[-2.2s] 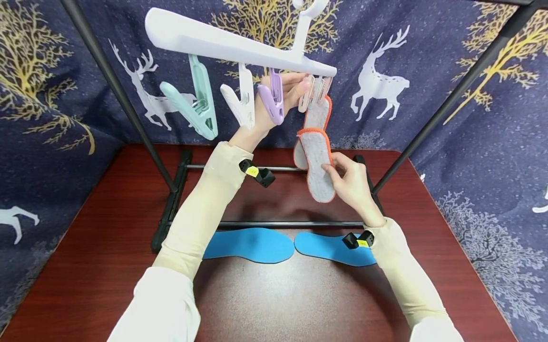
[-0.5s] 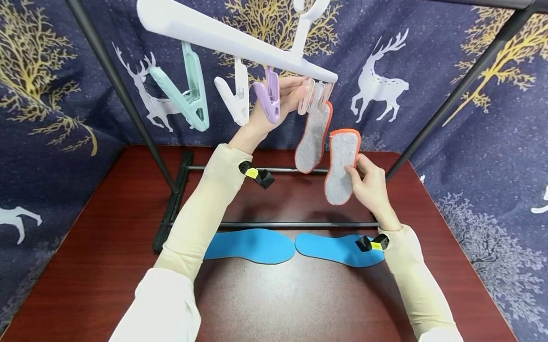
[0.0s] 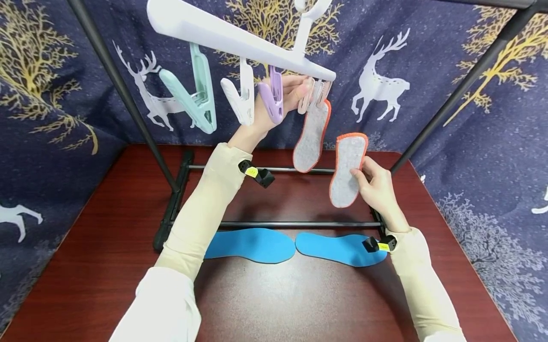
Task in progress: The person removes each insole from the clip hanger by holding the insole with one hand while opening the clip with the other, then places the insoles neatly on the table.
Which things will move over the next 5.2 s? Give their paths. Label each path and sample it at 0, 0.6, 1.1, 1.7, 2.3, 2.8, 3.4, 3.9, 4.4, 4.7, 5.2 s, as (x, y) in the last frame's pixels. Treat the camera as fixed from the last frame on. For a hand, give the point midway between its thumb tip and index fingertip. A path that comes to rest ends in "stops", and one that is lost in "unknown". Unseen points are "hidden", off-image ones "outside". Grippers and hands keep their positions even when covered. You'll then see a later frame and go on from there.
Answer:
gray insole with orange edge: (348, 170) (358, 173) (369, 172) (376, 173) (392, 177) (407, 177) (419, 180) (420, 182) (414, 187) (407, 191) (399, 194)
right hand: (351, 167) (361, 168) (372, 167) (379, 169) (396, 173) (413, 175) (425, 178) (429, 182) (423, 183) (418, 184) (410, 184)

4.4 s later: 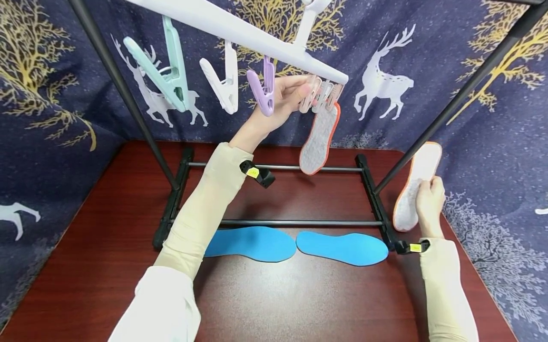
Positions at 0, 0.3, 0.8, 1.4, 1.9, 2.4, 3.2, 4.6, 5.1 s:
gray insole with orange edge: (416, 186) (410, 190) (401, 194) (398, 198) (394, 203) (394, 205) (398, 206) stops
left hand: (314, 81) (314, 81) (314, 82) (316, 82) (315, 82) (316, 82) (318, 81) (321, 86) (325, 86)
right hand: (426, 182) (421, 183) (412, 183) (405, 187) (401, 191) (405, 193) (399, 200) (359, 174) (350, 164)

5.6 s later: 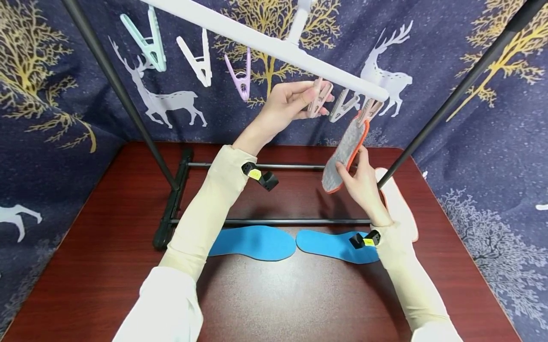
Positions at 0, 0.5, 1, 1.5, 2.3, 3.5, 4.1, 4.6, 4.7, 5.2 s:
gray insole with orange edge: (347, 153) (352, 155) (361, 155) (357, 157) (347, 161) (338, 166) (336, 167) (333, 170) (332, 170) (334, 176)
left hand: (322, 86) (323, 86) (326, 89) (331, 119) (350, 121) (363, 119) (357, 116) stops
right hand: (344, 154) (350, 156) (357, 157) (353, 160) (341, 167) (332, 174) (331, 174) (331, 176) (331, 177) (333, 181)

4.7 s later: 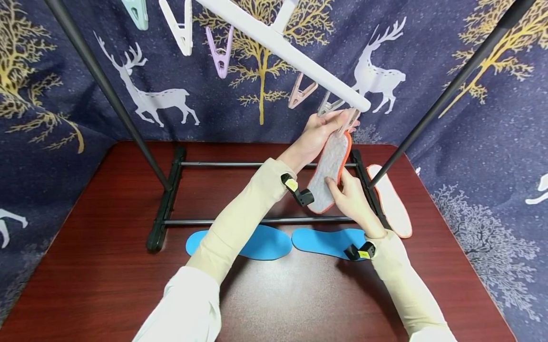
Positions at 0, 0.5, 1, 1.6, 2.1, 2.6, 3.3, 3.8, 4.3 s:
gray insole with orange edge: (330, 171) (331, 175) (334, 183) (360, 177) (389, 179) (424, 178) (439, 189) (426, 198) (418, 201)
white hanger with pastel clips: (271, 41) (274, 39) (273, 38) (276, 41) (278, 42) (278, 42) (281, 45) (286, 47) (288, 48)
left hand: (350, 112) (351, 113) (354, 113) (360, 111) (363, 112) (367, 113) (368, 117) (369, 121) (369, 123)
right hand: (326, 175) (328, 179) (333, 185) (360, 180) (391, 177) (426, 177) (449, 185) (436, 187) (428, 190)

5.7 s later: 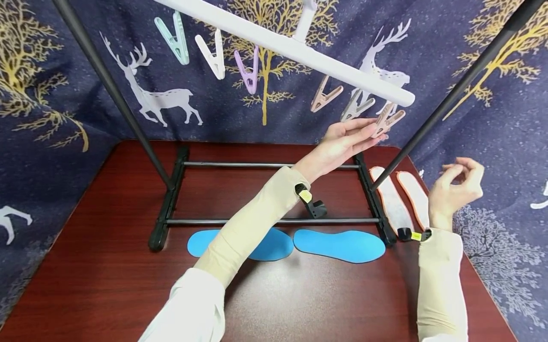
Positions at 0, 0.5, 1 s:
left hand: (375, 126) (378, 127) (364, 128)
right hand: (459, 161) (399, 118) (388, 115)

